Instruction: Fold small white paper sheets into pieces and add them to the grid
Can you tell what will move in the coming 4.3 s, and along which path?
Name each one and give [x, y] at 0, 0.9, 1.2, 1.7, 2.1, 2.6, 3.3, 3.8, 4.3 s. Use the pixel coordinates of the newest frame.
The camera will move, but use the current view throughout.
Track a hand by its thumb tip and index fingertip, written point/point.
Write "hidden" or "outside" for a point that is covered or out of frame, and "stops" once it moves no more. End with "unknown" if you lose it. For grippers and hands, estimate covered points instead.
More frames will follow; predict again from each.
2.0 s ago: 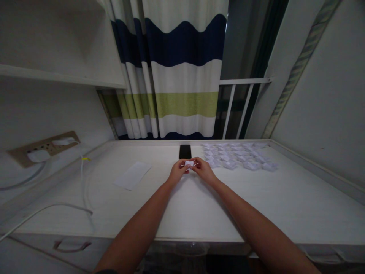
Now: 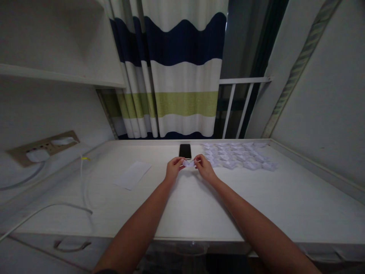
left hand: [185, 159]/[185, 159] [186, 159]/[184, 159] [189, 162]/[182, 160] [188, 161]/[181, 160] [189, 163]/[182, 161] stops
right hand: [195, 161]/[195, 161] [197, 156]/[199, 158] [197, 157]/[199, 158] [195, 158]/[196, 158] [191, 162]/[195, 161] [191, 162]/[195, 160] [190, 165]/[193, 164] stops

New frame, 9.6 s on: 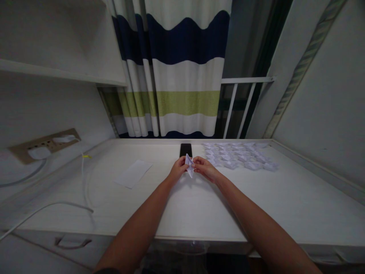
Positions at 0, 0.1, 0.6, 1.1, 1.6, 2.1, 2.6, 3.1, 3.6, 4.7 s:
white folded paper boat: [189, 165] [190, 165] [190, 166] [191, 165] [191, 166] [191, 165] [191, 165] [191, 165] [187, 160] [244, 138]
left hand: [190, 167]/[191, 160] [190, 167]/[192, 160] [190, 168]/[192, 160] [190, 167]/[191, 160] [190, 168]/[192, 160] [190, 168]/[191, 160] [190, 167]/[191, 160] [191, 166]/[192, 160] [185, 157]/[184, 158] [237, 137]/[235, 138]
right hand: [192, 166]/[194, 164] [192, 167]/[194, 163] [193, 166]/[194, 162] [194, 165]/[195, 162] [194, 164]/[195, 162] [194, 165]/[195, 163] [195, 164]/[195, 161] [194, 163]/[195, 161] [194, 161]/[195, 160] [253, 136]/[252, 137]

